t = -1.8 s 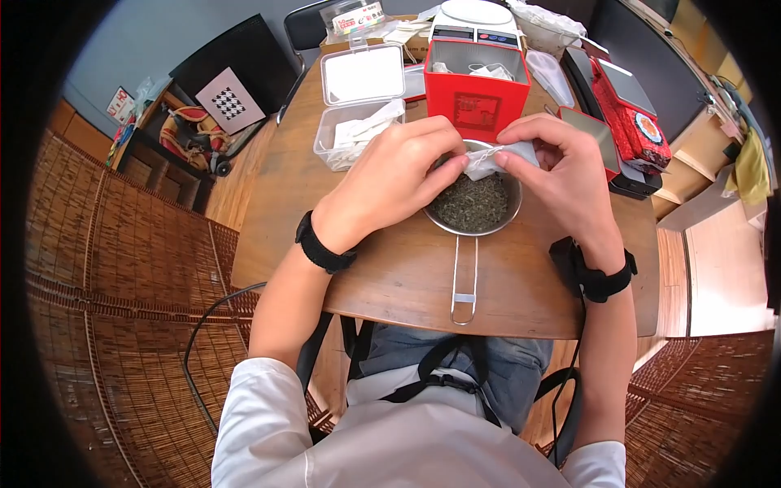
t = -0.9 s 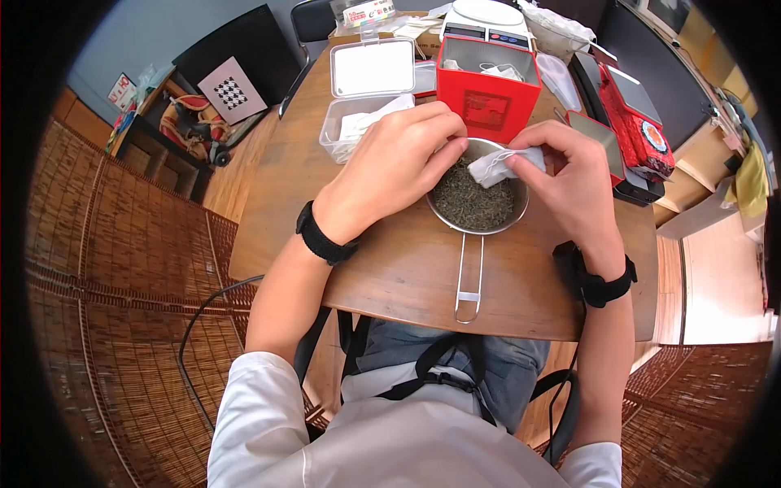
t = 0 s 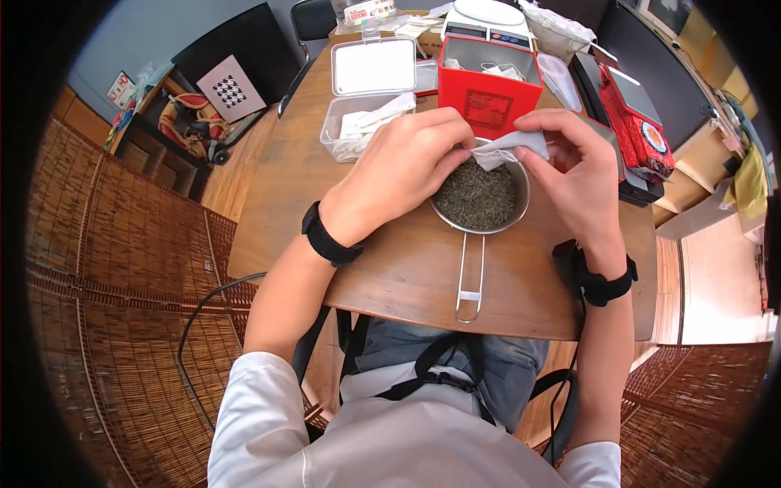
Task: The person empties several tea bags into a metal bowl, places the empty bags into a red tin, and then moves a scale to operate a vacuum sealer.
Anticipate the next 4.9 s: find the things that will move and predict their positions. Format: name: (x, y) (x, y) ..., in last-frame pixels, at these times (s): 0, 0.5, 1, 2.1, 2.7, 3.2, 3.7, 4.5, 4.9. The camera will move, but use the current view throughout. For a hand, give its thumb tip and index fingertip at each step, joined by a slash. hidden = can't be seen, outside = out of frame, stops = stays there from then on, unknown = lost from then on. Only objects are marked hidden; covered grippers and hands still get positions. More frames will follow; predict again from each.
white drawstring tea bag: (509, 149) (502, 160) (488, 144) (491, 160) (491, 149) (497, 145) (494, 142) (492, 151) (500, 135)
left hand: (463, 153)/(465, 143) (481, 165)/(492, 143) (473, 142)/(472, 131) (480, 151)/(480, 144) (472, 139)/(472, 132) (481, 160)/(478, 148) (488, 154)/(483, 145) (486, 147)/(477, 148) (479, 143)/(470, 133)
right hand: (520, 154)/(519, 124) (508, 163)/(502, 129) (522, 145)/(520, 120) (500, 153)/(503, 144) (504, 156)/(508, 146) (511, 150)/(518, 148) (510, 152)/(514, 147) (508, 154)/(515, 145) (514, 150)/(521, 145)

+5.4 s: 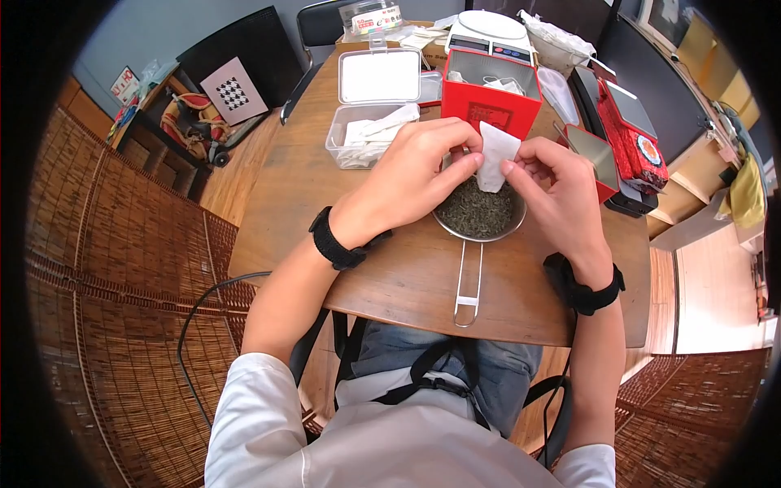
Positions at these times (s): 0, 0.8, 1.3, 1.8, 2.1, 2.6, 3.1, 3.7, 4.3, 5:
white drawstring tea bag: (495, 155) (508, 137) (501, 145) (494, 139) (500, 145) (408, 75) (394, 127) hidden hidden hidden
white drawstring tea bag: hidden hidden hidden hidden hidden hidden hidden hidden (501, 76) (527, 75)
left hand: (477, 162)/(478, 150) (476, 169)/(473, 156) (480, 165)/(475, 158) (476, 157)/(473, 148) (477, 157)/(474, 145) (387, 89)/(382, 87) (362, 116)/(377, 109) (497, 68)/(498, 71) (503, 57)/(495, 62) (514, 54)/(526, 56)
right hand: (507, 165)/(515, 161) (521, 155)/(527, 151) (509, 164)/(515, 160) (509, 159)/(515, 153) (517, 161)/(521, 155) (519, 158)/(520, 157) (524, 160)/(525, 159) (533, 159)/(532, 156) (532, 156)/(534, 156) (554, 131)/(553, 126)

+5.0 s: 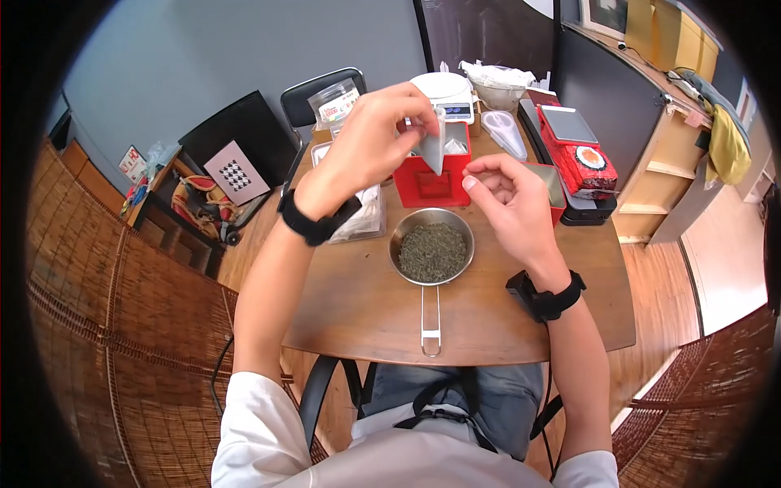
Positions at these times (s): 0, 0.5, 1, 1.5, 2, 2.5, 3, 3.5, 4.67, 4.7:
white drawstring tea bag: (432, 144) (432, 216) (431, 224) (421, 212) (450, 209) (442, 217) stops
left hand: (419, 131)/(427, 129) (419, 215)/(429, 176) (433, 253)/(434, 236) (434, 240)/(431, 237) (391, 195)/(400, 214) (399, 200)/(402, 216) (415, 217)/(416, 208) (413, 223)/(413, 219) stops
right hand: (469, 181)/(471, 175) (441, 214)/(444, 203) (436, 224)/(436, 211) (425, 230)/(421, 209) (452, 207)/(450, 190) (442, 217)/(443, 202) (438, 225)/(446, 211) (441, 219)/(448, 205) (457, 216)/(454, 206) (460, 216)/(456, 205)

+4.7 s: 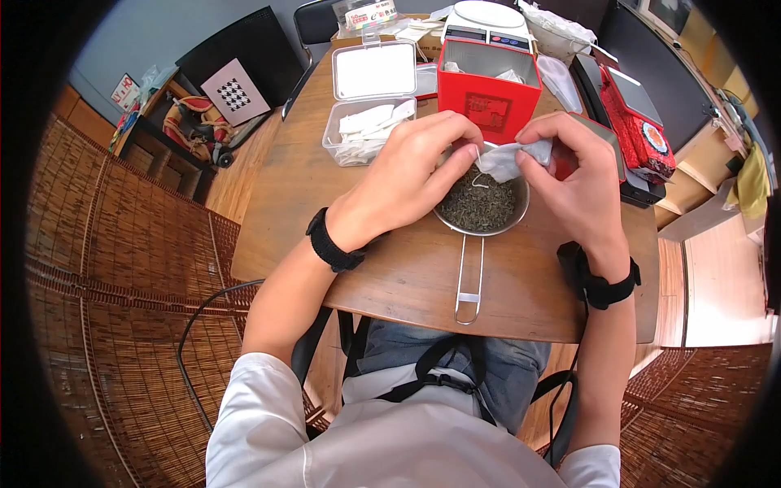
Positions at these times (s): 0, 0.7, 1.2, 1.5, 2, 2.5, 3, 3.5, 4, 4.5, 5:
left hand: (474, 152)/(474, 146) (483, 167)/(483, 153) (479, 157)/(478, 146) (479, 148)/(478, 138) (483, 153)/(481, 145) (483, 155)/(482, 146) (481, 165)/(478, 157) (480, 154)/(476, 149) (488, 155)/(490, 137) (480, 160)/(477, 153) (485, 168)/(480, 153)
right hand: (531, 159)/(532, 144) (506, 165)/(507, 137) (511, 160)/(522, 135) (514, 160)/(523, 136) (525, 149)/(538, 133) (531, 146)/(540, 132) (525, 150)/(527, 132) (538, 143)/(542, 124) (533, 144)/(530, 124) (523, 150)/(524, 121) (530, 144)/(530, 130)

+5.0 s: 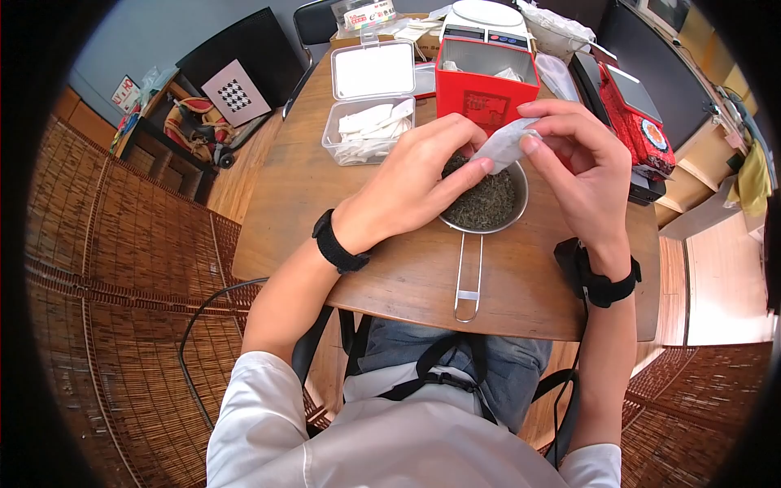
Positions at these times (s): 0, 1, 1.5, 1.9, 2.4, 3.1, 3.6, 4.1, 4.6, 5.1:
white drawstring tea bag: (503, 146) (495, 153) (487, 158) (503, 150) (510, 157) (501, 157) (506, 160) (502, 162) (501, 162) (488, 161)
left hand: (483, 166)/(478, 151) (486, 176)/(494, 129) (493, 182)/(502, 120) (486, 177)/(493, 134) (487, 174)/(488, 154) (485, 172)/(485, 157) (485, 164)/(482, 155) (481, 170)/(482, 154) (481, 172)/(484, 154) (472, 157)/(482, 144)
right hand: (528, 141)/(527, 127) (521, 147)/(522, 135) (518, 157)/(520, 145) (537, 139)/(541, 127) (538, 145)/(536, 132) (529, 144)/(531, 131) (514, 156)/(516, 127) (519, 153)/(520, 130) (510, 165)/(511, 136) (502, 159)/(501, 145)

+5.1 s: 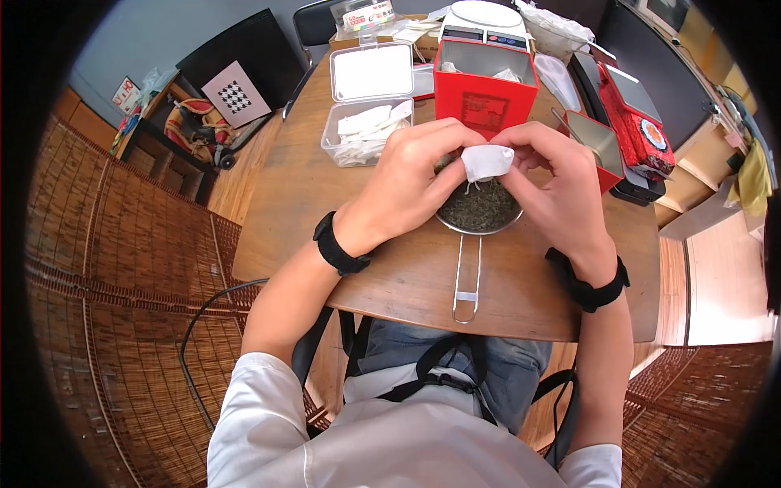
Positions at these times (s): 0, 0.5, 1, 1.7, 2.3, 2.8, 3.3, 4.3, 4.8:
white drawstring tea bag: (487, 162) (478, 135) (496, 138) (486, 145) (490, 135) (492, 130) (487, 122) (453, 92) (368, 122)
left hand: (470, 159)/(480, 145) (469, 151)/(476, 137) (469, 145)/(468, 136) (474, 161)/(472, 152) (469, 151)/(470, 141) (463, 146)/(464, 137) (456, 133)/(454, 125) (430, 105)/(425, 100) (340, 99)/(351, 89)
right hand: (501, 160)/(499, 146) (511, 156)/(516, 149) (508, 155)/(514, 151) (503, 161)/(507, 156) (508, 158)/(513, 149) (514, 150)/(520, 146) stops

